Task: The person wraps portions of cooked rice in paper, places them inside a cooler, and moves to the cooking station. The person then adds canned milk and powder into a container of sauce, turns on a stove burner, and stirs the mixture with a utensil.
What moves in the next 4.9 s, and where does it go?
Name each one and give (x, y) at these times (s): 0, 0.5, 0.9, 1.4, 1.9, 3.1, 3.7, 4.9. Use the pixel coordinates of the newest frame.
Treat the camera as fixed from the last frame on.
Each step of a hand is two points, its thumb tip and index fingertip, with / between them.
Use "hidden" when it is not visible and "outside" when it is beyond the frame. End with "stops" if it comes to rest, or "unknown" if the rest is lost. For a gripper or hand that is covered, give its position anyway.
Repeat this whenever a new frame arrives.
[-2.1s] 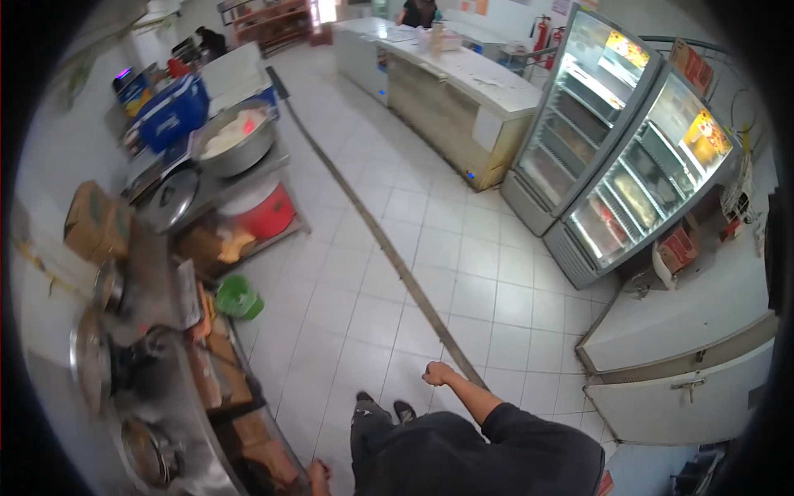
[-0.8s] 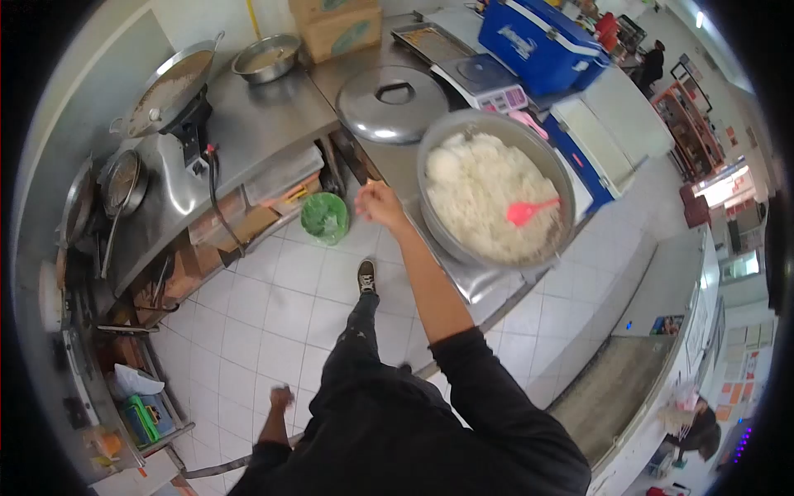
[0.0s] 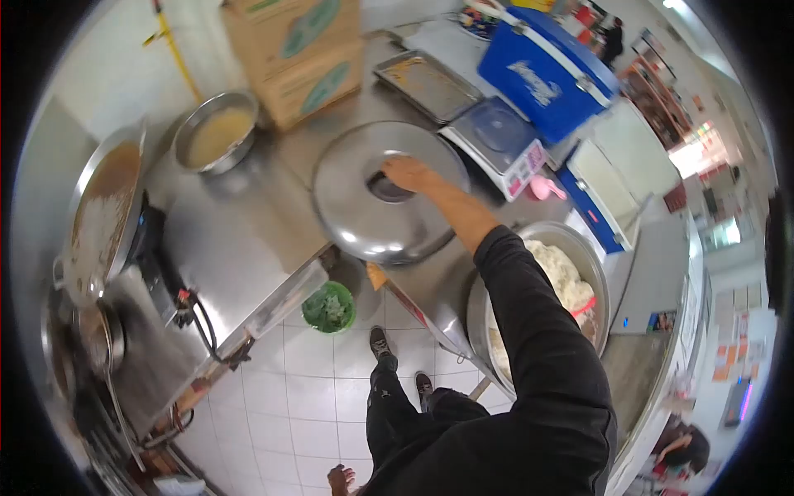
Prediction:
large steel pot lid: (390, 191) (527, 200) (567, 310) (548, 312) (553, 316) (558, 305) stops
small translucent rice mold cup: hidden hidden hidden hidden (639, 289) (591, 245) (551, 222) (551, 222)
left hand: (340, 464)/(342, 464) (341, 439)/(344, 438) (362, 465)/(363, 468) (351, 444)/(350, 443) (402, 432)/(398, 433) (604, 276)/(600, 273) (593, 275)/(591, 274) (594, 270)/(594, 266)
right hand: (390, 174)/(387, 170) (599, 213)/(593, 187) (605, 312)/(605, 299) (578, 318)/(579, 306) (582, 324)/(580, 316) (603, 252)/(595, 236) (601, 231)/(595, 224) (602, 237)/(599, 238)

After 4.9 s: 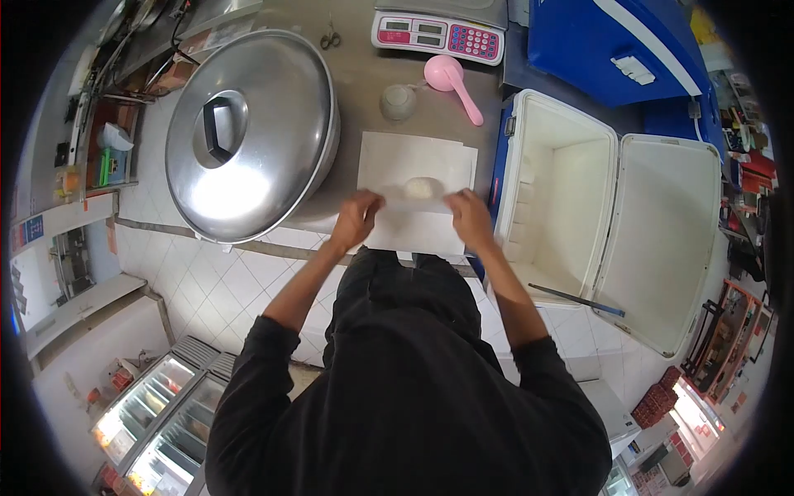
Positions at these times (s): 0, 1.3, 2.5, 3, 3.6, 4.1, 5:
molded rice portion: (422, 188) (419, 192) (418, 192) (427, 192) (561, 182) (526, 154) hidden
white wrapping paper sheet: (417, 182) (415, 185) (418, 192) (428, 194) (554, 184) (523, 155) hidden
left hand: (376, 208)/(382, 202) (413, 218)/(415, 206) (398, 203)/(401, 189) (410, 202)/(419, 197) (533, 193)/(525, 187) (349, 329)/(345, 328) (278, 339)/(281, 341)
right hand: (453, 206)/(449, 202) (426, 212)/(425, 200) (437, 205)/(436, 187) (419, 197)/(439, 185) (557, 195)/(563, 174) (529, 155)/(524, 150) (662, 340)/(663, 341)

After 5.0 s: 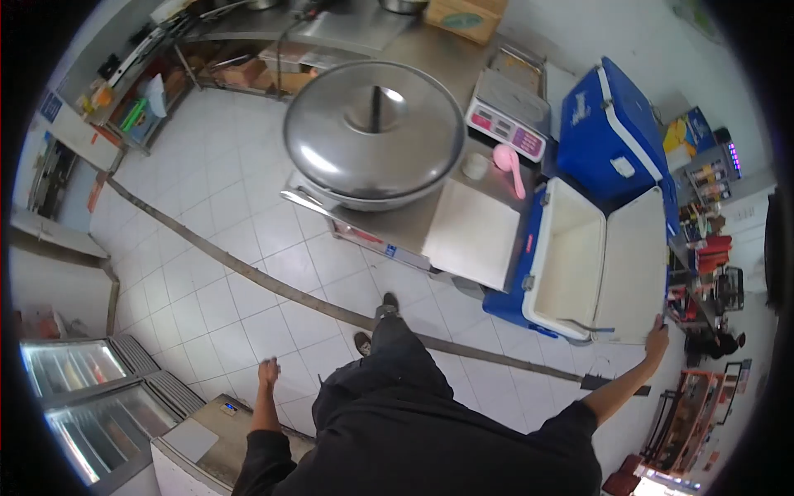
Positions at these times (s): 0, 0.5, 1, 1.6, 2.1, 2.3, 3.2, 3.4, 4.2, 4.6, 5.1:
blue cooler's white-lined hinged lid: (635, 267) (554, 245) hidden hidden hidden hidden hidden hidden hidden hidden hidden
left hand: (275, 356)/(275, 360) (241, 295)/(241, 300) (180, 272)/(196, 281) (130, 144)/(133, 153) (115, 119)/(119, 124) (106, 111)/(110, 112) (93, 102)/(95, 101) (92, 100)/(93, 101) (93, 99)/(95, 99) (93, 95)/(94, 97) (93, 85)/(93, 87)
right hand: (659, 313)/(658, 326) (450, 245)/(474, 237) (213, 165)/(229, 160) (151, 114)/(168, 116) (128, 84)/(129, 86) (112, 83)/(113, 85) (107, 87)/(107, 90) (108, 88)/(108, 90) (105, 92)/(104, 95) (101, 91)/(100, 94) (100, 80)/(101, 81)

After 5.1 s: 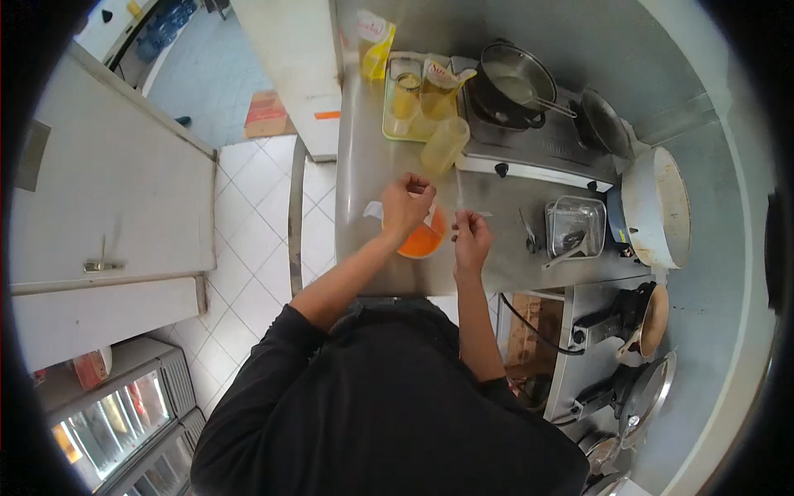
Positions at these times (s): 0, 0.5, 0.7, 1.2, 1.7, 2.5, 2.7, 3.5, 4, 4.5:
clear plastic wrap: (457, 205) (478, 192) (471, 208) (480, 222) stops
small white paper label: (429, 216) (420, 142) (365, 173) (351, 205) hidden hidden hidden hidden hidden hidden
yellow tin can of powder: (407, 88) (407, 88) (407, 88) (407, 88) (399, 84) (380, 75) (351, 156) (331, 278) (354, 287) (372, 274)
round metal can lid: (408, 81) (408, 81) (408, 81) (408, 81) hidden hidden hidden (311, 283) (399, 268) hidden
small metal spoon: hidden hidden hidden hidden hidden hidden hidden hidden (354, 292) (379, 272)
left hand: (432, 187)/(426, 189) (415, 141)/(405, 141) (364, 178)/(357, 181) (354, 213)/(348, 213) (319, 226)/(317, 226) (340, 140)/(315, 128) (368, 153)/(334, 125) (340, 286)/(318, 263) (372, 295)/(348, 276) (389, 282)/(365, 260)
right hand: (460, 213)/(459, 215) (520, 193)/(517, 192) (510, 232)/(507, 232) (486, 157)/(492, 156) (391, 90)/(401, 75) (383, 67)/(387, 48) (349, 152)/(350, 132) (319, 279)/(316, 274) (411, 267)/(412, 271) (388, 279)/(394, 276)

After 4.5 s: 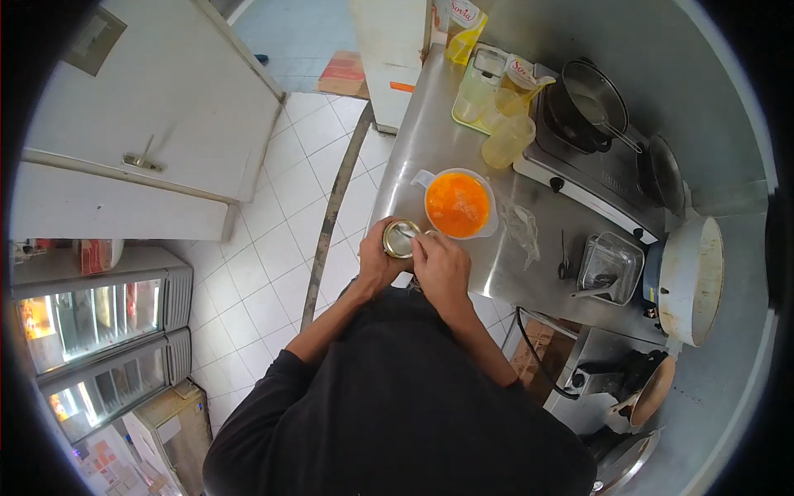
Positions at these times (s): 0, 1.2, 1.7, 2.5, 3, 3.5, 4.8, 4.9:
yellow tin can of powder: (401, 239) (412, 220) (418, 225) (421, 221) (426, 229) (420, 222) (366, 233) (363, 216)
small metal spoon: (408, 233) (469, 205) (422, 235) (462, 214) (431, 232) (473, 211) (373, 236) (372, 218)
left hand: (415, 250)/(399, 220) (422, 235)/(406, 201) (420, 236)/(412, 206) (428, 235)/(414, 202) (425, 237)/(419, 206) (426, 233)/(412, 204) (385, 237)/(364, 220) (384, 221)/(363, 204)
right hand: (415, 243)/(421, 242) (486, 213)/(486, 214) (430, 245)/(433, 238) (472, 240)/(470, 229) (434, 237)/(438, 238) (486, 225)/(487, 221) (424, 245)/(450, 231) (425, 249)/(446, 235)

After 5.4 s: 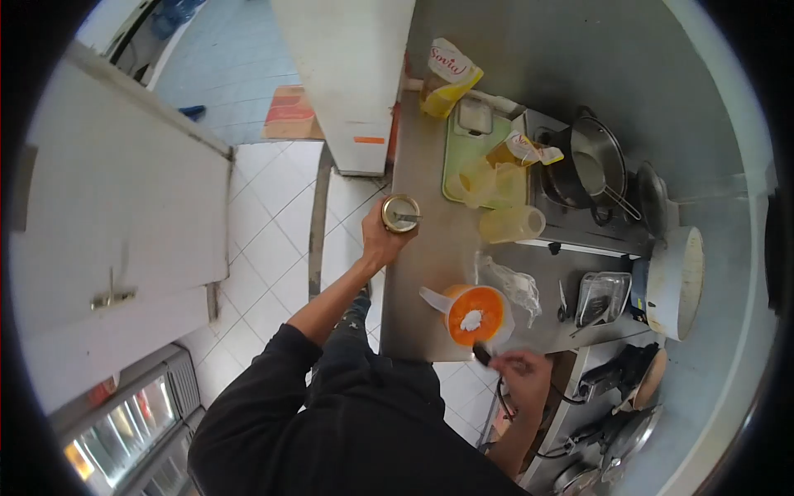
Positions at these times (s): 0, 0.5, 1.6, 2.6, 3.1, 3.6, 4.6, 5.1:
yellow tin can of powder: (399, 213) (426, 138) (465, 119) (480, 140) stops
round metal can lid: (483, 353) (427, 137) (466, 119) (485, 133) stops
square clear seasoning container: (474, 118) (474, 118) (508, 78) (383, 314) (413, 346) (417, 348) stops
square clip-on container lid: (474, 115) (474, 115) (509, 75) (384, 313) (414, 345) (446, 376) (480, 352) (480, 352)
left hand: (416, 223)/(400, 201) (432, 145)/(421, 128) (474, 135)/(464, 108) (378, 281)/(378, 290) (401, 336)/(393, 336) (401, 340)/(392, 326) (412, 366)/(422, 328) (415, 371)/(414, 337)
right hand: (493, 364)/(500, 359) (423, 151)/(422, 146) (499, 79)/(520, 83) (382, 341)/(402, 298) (418, 365)/(426, 330) (434, 392)/(463, 353) (419, 340)/(421, 336) (418, 343)/(418, 340)

